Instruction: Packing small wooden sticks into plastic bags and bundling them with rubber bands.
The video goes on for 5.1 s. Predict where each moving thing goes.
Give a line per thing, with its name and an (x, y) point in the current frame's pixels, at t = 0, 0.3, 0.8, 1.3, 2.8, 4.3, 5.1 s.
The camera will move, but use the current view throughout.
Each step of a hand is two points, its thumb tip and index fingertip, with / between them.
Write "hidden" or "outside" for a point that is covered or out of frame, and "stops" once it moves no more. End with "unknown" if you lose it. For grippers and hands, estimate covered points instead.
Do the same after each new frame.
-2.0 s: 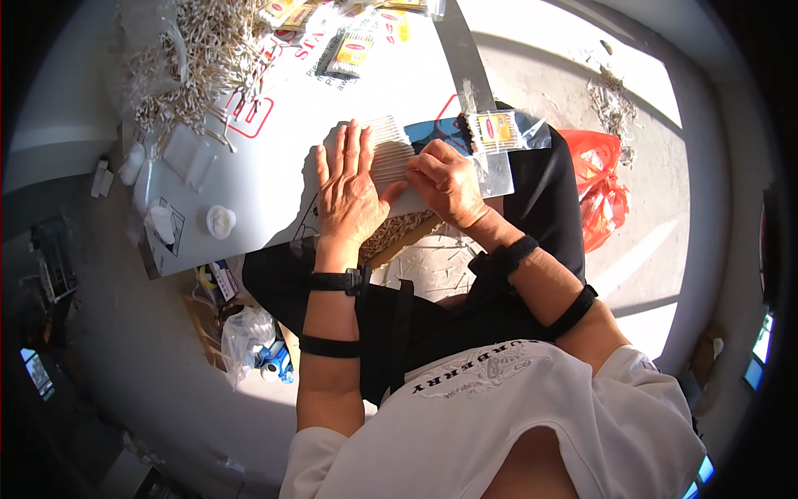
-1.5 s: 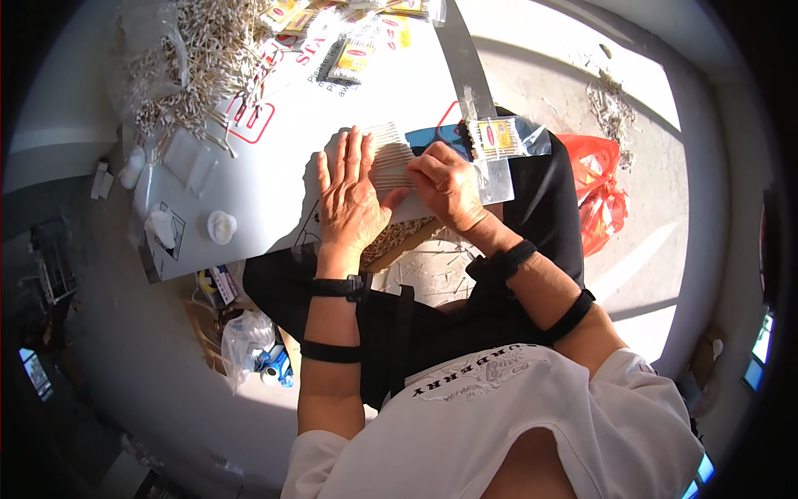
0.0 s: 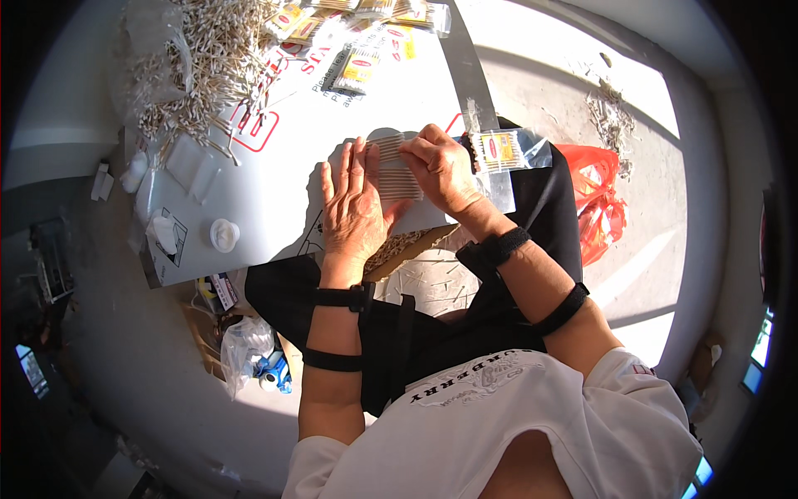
row of wooden cotton swabs: (395, 168) (396, 172) (397, 169) (410, 166) (423, 164) (433, 161) (435, 166)
small bunch of cotton swabs: hidden (389, 141) (381, 122) stops
left hand: (403, 200)/(370, 143) (406, 199)/(371, 147) (399, 187)/(372, 140) (422, 206)/(396, 148) (382, 159)/(385, 130) (416, 143)/(406, 117) unknown
right hand: (407, 156)/(403, 149) (403, 152)/(398, 142) (412, 131)/(407, 118) (437, 161)/(428, 140) (447, 141)/(439, 120) (449, 149)/(441, 128) (453, 189)/(453, 180)

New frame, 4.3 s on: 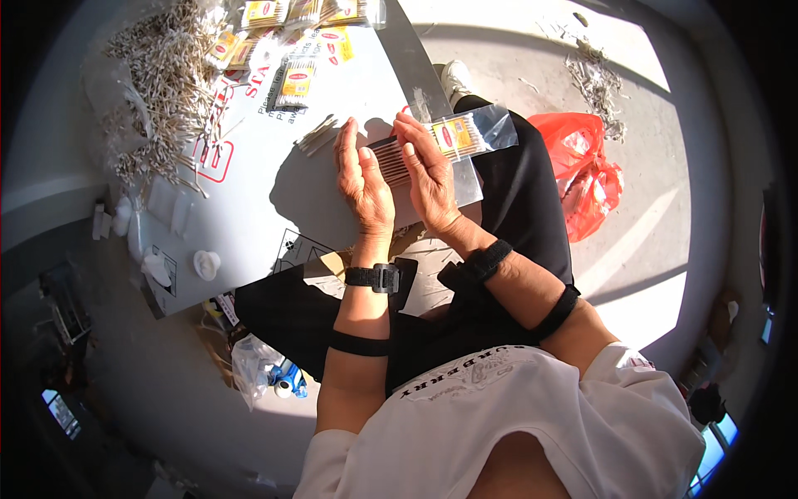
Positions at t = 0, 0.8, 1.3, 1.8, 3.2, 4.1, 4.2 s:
right hand: (402, 146)/(392, 125) (416, 185)/(414, 176) (415, 177)/(411, 170) (413, 169)/(410, 161) (404, 171)/(394, 137) (403, 144)/(393, 116) (402, 144)/(392, 116)

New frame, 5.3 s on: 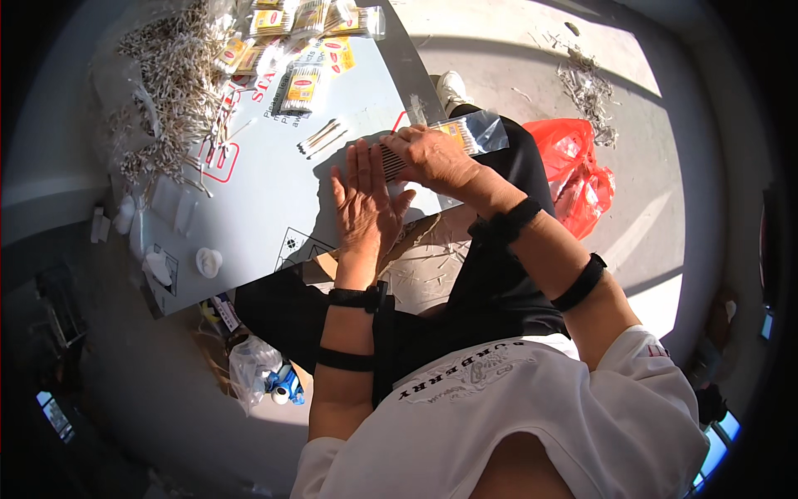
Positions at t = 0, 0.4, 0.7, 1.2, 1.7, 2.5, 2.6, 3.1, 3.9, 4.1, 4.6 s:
row of wooden cotton swabs: (391, 161) (390, 161) (391, 161) (401, 155) (416, 150) (414, 148) (415, 147) (422, 146) (431, 147) (438, 146) (440, 144)
clear plastic swab bag with yellow label: (463, 135) (463, 135) (463, 135) (446, 141) (448, 140) (454, 136) (454, 136) (455, 134) (464, 122) stops
right hand: (399, 175)/(385, 137) (397, 175)/(385, 144) (396, 173)/(385, 145) (448, 127)/(443, 105) (445, 125)/(444, 106) (457, 117)/(443, 119) (457, 117)/(443, 121) stops

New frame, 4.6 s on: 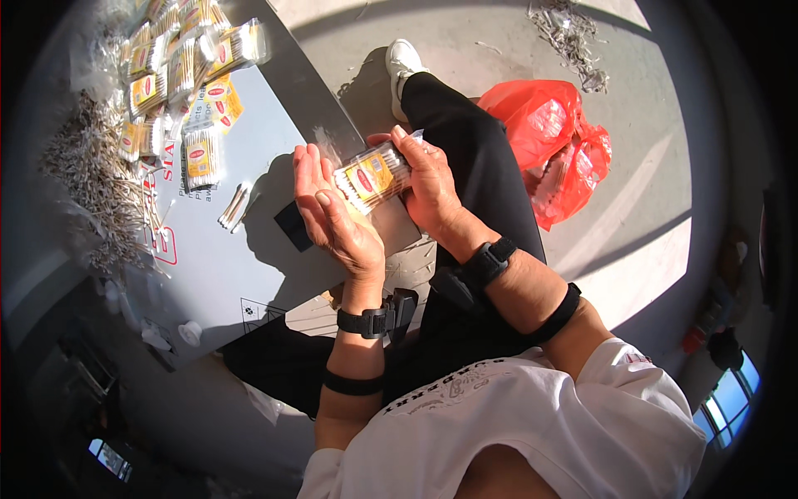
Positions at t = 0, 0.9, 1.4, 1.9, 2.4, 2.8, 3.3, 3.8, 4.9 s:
clear plastic swab bag with yellow label: (374, 173) (376, 173) (378, 172) (380, 167) (381, 163) (381, 158) (385, 157) (383, 162) (390, 159)
left hand: (316, 193)/(303, 151) (342, 200)/(300, 160) (355, 194)/(300, 162) (397, 195)/(348, 149) (395, 199)/(350, 150) (397, 199)/(350, 147) (404, 198)/(347, 147) (403, 196)/(349, 147) (410, 195)/(348, 147)
right hand: (393, 128)/(372, 143) (400, 149)/(397, 168) (396, 156)/(390, 160) (379, 161)/(377, 161) (375, 154)/(375, 158) (371, 157)/(370, 162) (377, 170)/(379, 166) (374, 151)/(375, 156) (393, 172)/(407, 182)

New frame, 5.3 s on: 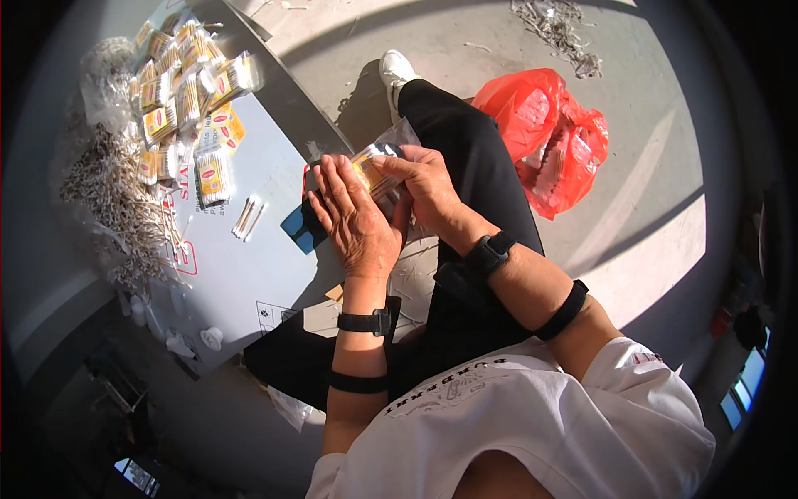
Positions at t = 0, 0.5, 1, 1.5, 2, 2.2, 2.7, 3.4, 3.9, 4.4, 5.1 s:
clear plastic swab bag with yellow label: (377, 166) (374, 169) (375, 169) (374, 170) (370, 170) (368, 170) (370, 174) (361, 178) (367, 174) stops
small bunch of cotton swabs: (247, 217) (247, 217) (247, 217) (247, 217) (247, 217) (247, 217) (247, 217) (247, 217) (247, 217) (252, 208) (264, 228)
left hand: (405, 196)/(340, 157) (403, 197)/(335, 159) (400, 199)/(337, 158) (398, 200)/(333, 160) (399, 200)/(335, 158) (398, 199)/(333, 159) (395, 200)/(322, 162) (324, 210)/(282, 179) (391, 214)/(329, 178) (287, 225)/(253, 206) (219, 237)/(194, 228)
right hand: (380, 152)/(382, 162) (384, 149)/(380, 153) (387, 153)/(384, 153) (388, 164)/(394, 169) (363, 161)/(367, 160) (360, 162)/(365, 161) (369, 163)/(366, 170) (362, 152)/(365, 158) (366, 157)/(367, 161) (395, 124)/(412, 99) (289, 227)/(265, 210)

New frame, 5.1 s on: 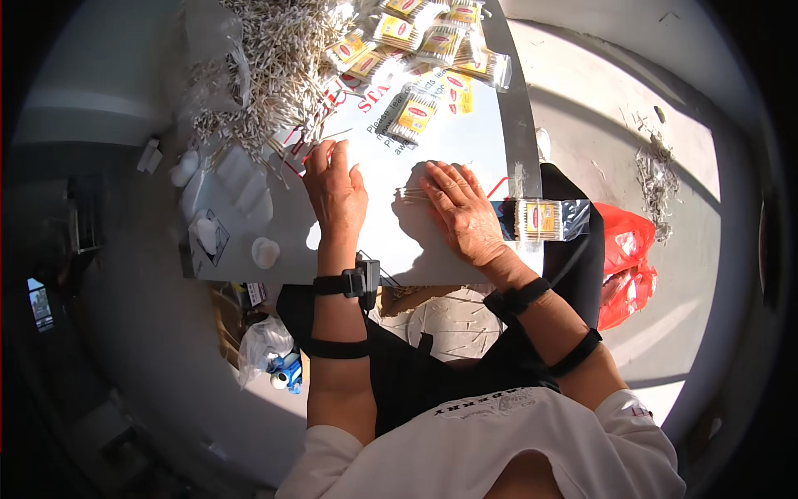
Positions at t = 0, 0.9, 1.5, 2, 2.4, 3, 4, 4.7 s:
small bunch of cotton swabs: (418, 195) (404, 213) (414, 215) (420, 213) (418, 225) (416, 229) stops
few loose cotton swabs: hidden (320, 118) (391, 186) (407, 189) (409, 199) (407, 200) (401, 193) (406, 193)
left hand: (356, 168)/(347, 142) (327, 134)/(323, 131) (366, 181)/(360, 165) (398, 221)/(391, 182) (400, 232)/(391, 190) (406, 238)/(393, 192) (392, 214)/(391, 204) (393, 201)/(386, 190)
right hand: (436, 210)/(426, 181) (433, 220)/(425, 203) (440, 225)/(429, 202) (445, 231)/(436, 213) (441, 235)/(441, 224) (429, 241)/(433, 216) (430, 250)/(429, 218) (431, 251)/(434, 222)

